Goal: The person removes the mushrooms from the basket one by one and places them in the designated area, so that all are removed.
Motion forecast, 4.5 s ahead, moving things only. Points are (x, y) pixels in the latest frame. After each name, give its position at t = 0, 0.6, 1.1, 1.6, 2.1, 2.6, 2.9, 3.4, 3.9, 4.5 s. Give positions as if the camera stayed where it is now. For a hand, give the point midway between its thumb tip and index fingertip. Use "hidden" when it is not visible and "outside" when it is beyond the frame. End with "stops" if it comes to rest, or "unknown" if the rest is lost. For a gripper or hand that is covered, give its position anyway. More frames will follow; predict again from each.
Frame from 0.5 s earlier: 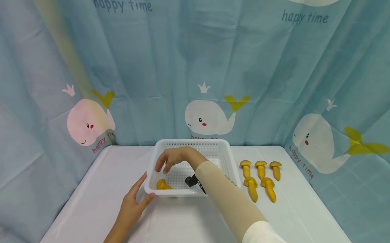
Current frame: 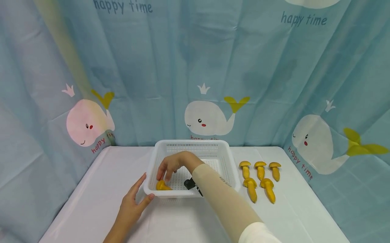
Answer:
yellow toy mushroom: (163, 186) (164, 187) (168, 187) (164, 179) (166, 170) (176, 169) (188, 170) (205, 175) (225, 177) (239, 179)
right hand: (157, 183) (157, 189) (157, 189) (152, 176) (156, 164) (168, 162) (181, 164) (199, 168) (222, 170) (237, 171)

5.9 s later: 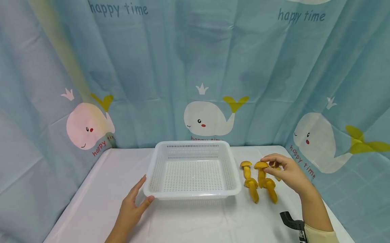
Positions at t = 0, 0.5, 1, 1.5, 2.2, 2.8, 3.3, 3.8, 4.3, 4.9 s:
yellow toy mushroom: (261, 174) (269, 173) (276, 173) (282, 178) (284, 185) (286, 188) stops
right hand: (261, 166) (269, 165) (276, 165) (280, 170) (281, 177) (281, 180) (282, 181) (281, 181) (281, 180) (282, 172)

